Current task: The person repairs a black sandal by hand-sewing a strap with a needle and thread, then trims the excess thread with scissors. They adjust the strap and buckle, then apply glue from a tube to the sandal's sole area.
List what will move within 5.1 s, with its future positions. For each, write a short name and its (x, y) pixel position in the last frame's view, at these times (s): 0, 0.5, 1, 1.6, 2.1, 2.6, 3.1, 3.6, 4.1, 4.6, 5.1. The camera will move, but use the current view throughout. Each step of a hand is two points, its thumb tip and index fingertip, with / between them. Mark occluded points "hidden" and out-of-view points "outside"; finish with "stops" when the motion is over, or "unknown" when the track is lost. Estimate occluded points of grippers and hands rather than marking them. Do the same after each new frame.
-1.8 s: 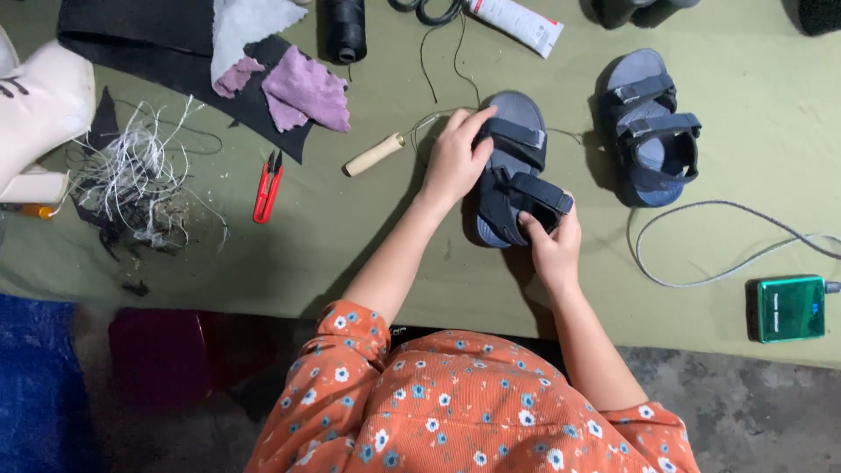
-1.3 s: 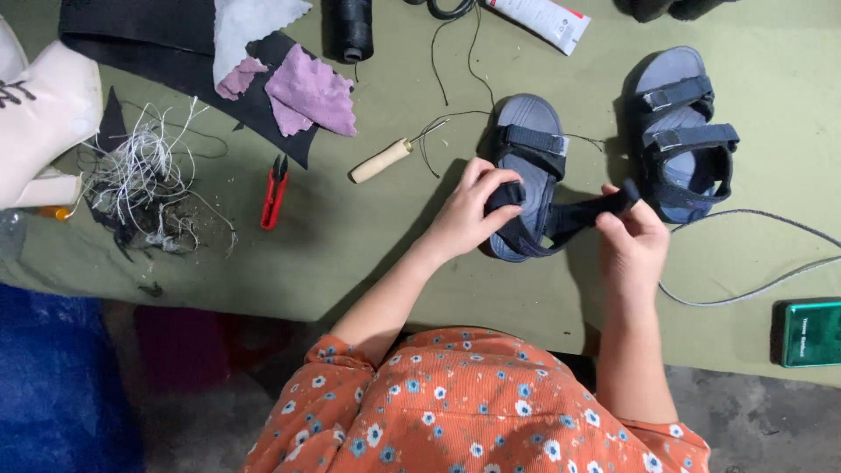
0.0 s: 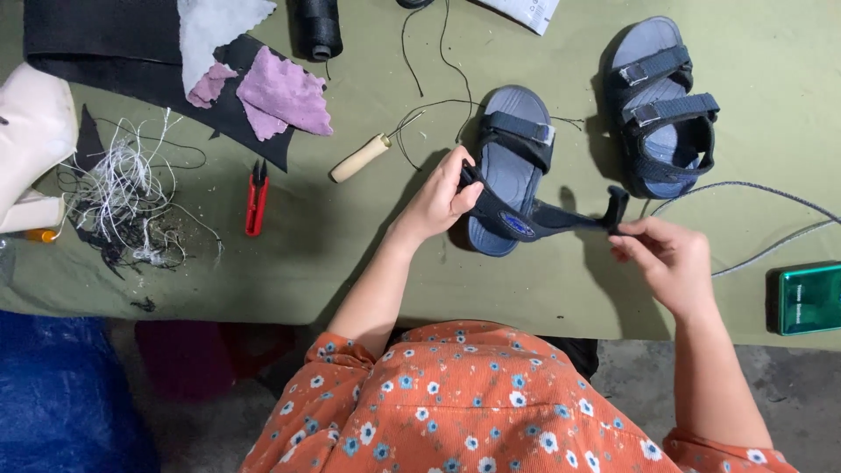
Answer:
left hand: (481, 184)/(466, 182) (475, 188)/(469, 177) (490, 195)/(485, 157) (486, 198)/(489, 161) (489, 204)/(493, 161) (490, 207)/(471, 174) (452, 155)/(451, 168) (435, 131)/(437, 158) (494, 145)/(497, 161) (526, 169)/(502, 187) (504, 155)/(491, 172)
right hand: (615, 240)/(618, 241) (718, 263)/(727, 258) (523, 165)/(522, 134) (502, 183)/(512, 175) (497, 189)/(505, 181) (492, 204)/(484, 153) (494, 204)/(494, 179) (538, 196)/(518, 153) (550, 184)/(519, 152) (557, 163)/(511, 148) (553, 157)/(526, 124)

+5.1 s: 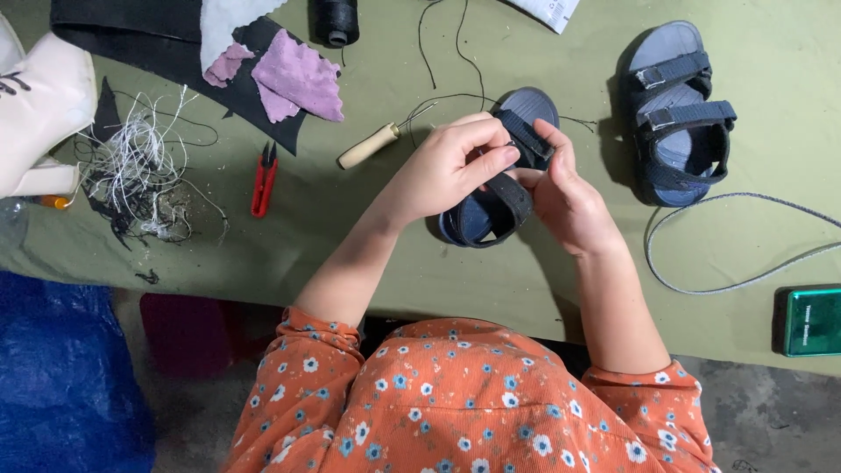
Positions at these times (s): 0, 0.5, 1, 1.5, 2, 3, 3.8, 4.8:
black strap sandal with grey footbed: (502, 177) (509, 165) (506, 162) (509, 168) (498, 167) (456, 174) (467, 153) (491, 158)
left hand: (509, 149)/(495, 165) (528, 185)/(493, 192) (530, 241)/(521, 238) (497, 217)/(481, 160) (461, 193)/(472, 162) (401, 98)/(409, 113) (444, 165)/(452, 163) (460, 203)/(464, 188)
right hand: (561, 155)/(537, 121) (572, 148)/(539, 120) (552, 162)/(526, 125) (538, 214)/(537, 156) (572, 172)/(540, 138) (457, 210)/(446, 204) (493, 151)/(453, 177) (483, 175)/(463, 142)

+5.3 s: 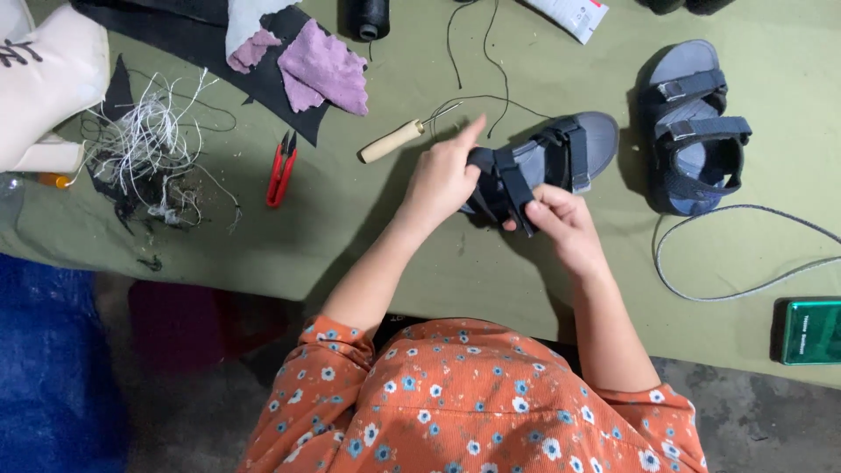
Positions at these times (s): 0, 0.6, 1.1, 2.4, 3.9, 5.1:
black strap sandal with grey footbed: (536, 166) (557, 127) (535, 80) (517, 116) (502, 102) (539, 205)
red and white glue tube: (568, 14) (568, 14) (568, 14) (568, 14) (568, 14) outside
left hand: (475, 169)/(487, 121) (491, 159)/(499, 153) (473, 140)/(472, 106) (492, 113)/(491, 106) (433, 18)/(434, 32) outside
right hand: (521, 200)/(515, 211) (586, 156)/(573, 113) (532, 106)/(532, 96) (547, 117)/(542, 97) (538, 181)/(547, 123) (564, 195)/(593, 160)

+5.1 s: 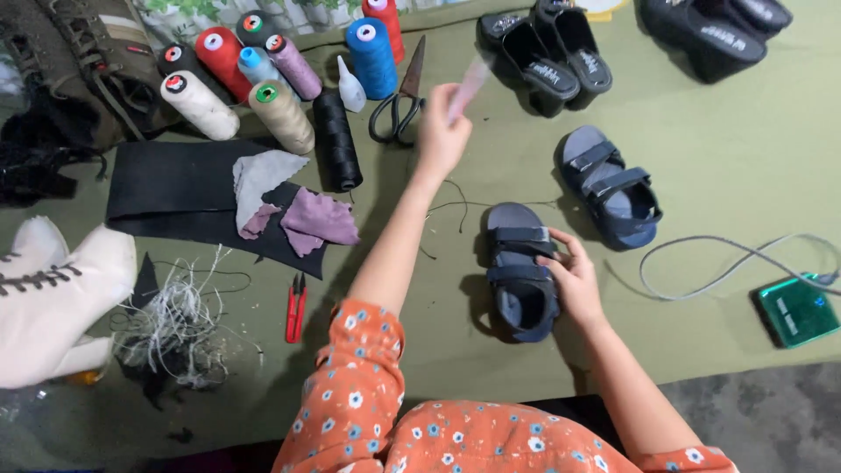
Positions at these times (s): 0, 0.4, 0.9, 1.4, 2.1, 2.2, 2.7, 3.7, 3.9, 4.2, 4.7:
black strap sandal with grey footbed: (522, 271) (502, 246) stops
red and white glue tube: (467, 89) (415, 213) (462, 231) (461, 242) (454, 236) (454, 236) (445, 237) (415, 246) (417, 245) stops
left hand: (463, 118)/(450, 95) (406, 212)/(406, 191) (466, 233)/(452, 213) (459, 236)/(455, 217) (445, 229)/(449, 212) (444, 229)/(449, 212) (429, 224)/(439, 211) (398, 229)/(412, 213) (398, 228)/(416, 213) (403, 227)/(421, 215) (409, 228)/(422, 216)
right hand: (538, 257)/(549, 225) (529, 194)/(513, 184) (514, 206)/(507, 230) (513, 205)/(511, 243) (507, 218)/(502, 217) (507, 218)/(503, 215) (499, 225)/(501, 225) (464, 215)/(464, 214) (466, 216)/(469, 217) (468, 217)/(466, 204) (478, 219)/(482, 221)

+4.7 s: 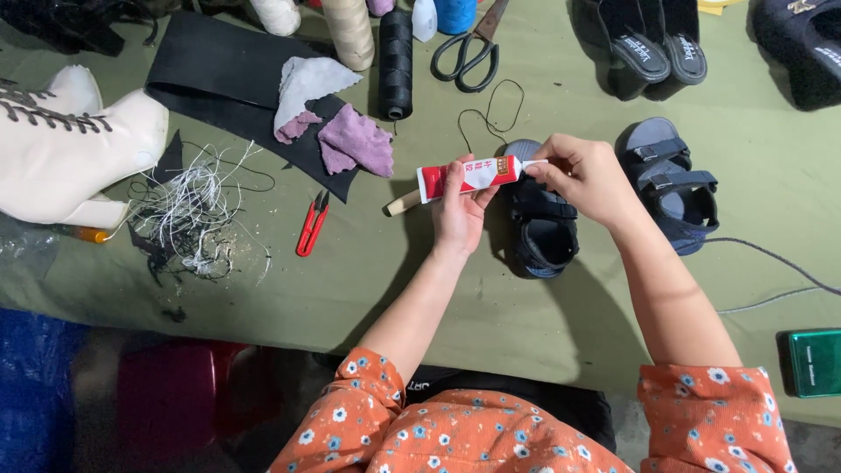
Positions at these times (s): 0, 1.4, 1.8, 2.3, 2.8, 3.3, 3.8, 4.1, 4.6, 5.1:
right hand: (532, 167)/(535, 170) (546, 168)/(541, 164) (538, 165)/(539, 188) (547, 169)/(544, 180) (547, 183)/(549, 177) (540, 173)/(542, 162) (541, 168)/(543, 167) (539, 168)/(539, 170) (532, 169)/(531, 167) (526, 169)/(531, 164)

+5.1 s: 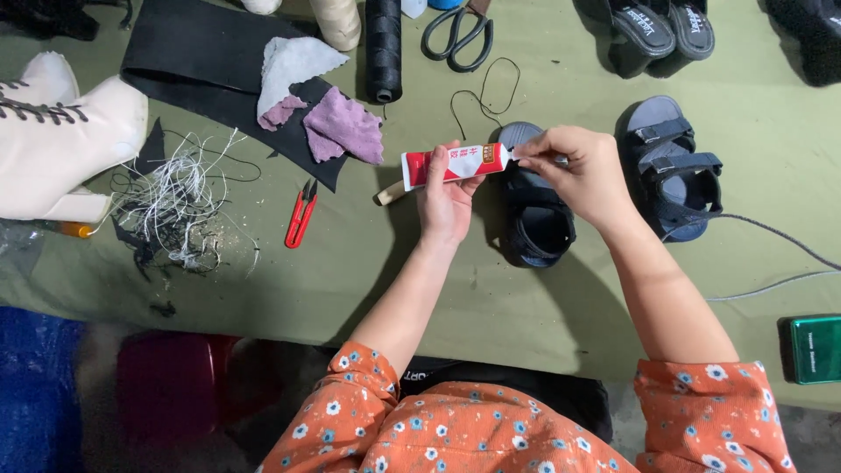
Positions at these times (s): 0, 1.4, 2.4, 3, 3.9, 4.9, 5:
right hand: (518, 158)/(522, 152) (520, 146)/(521, 158) (519, 146)/(520, 162) (525, 156)/(526, 127) (515, 151)/(517, 171) (517, 163)/(522, 136) (520, 149)/(522, 152)

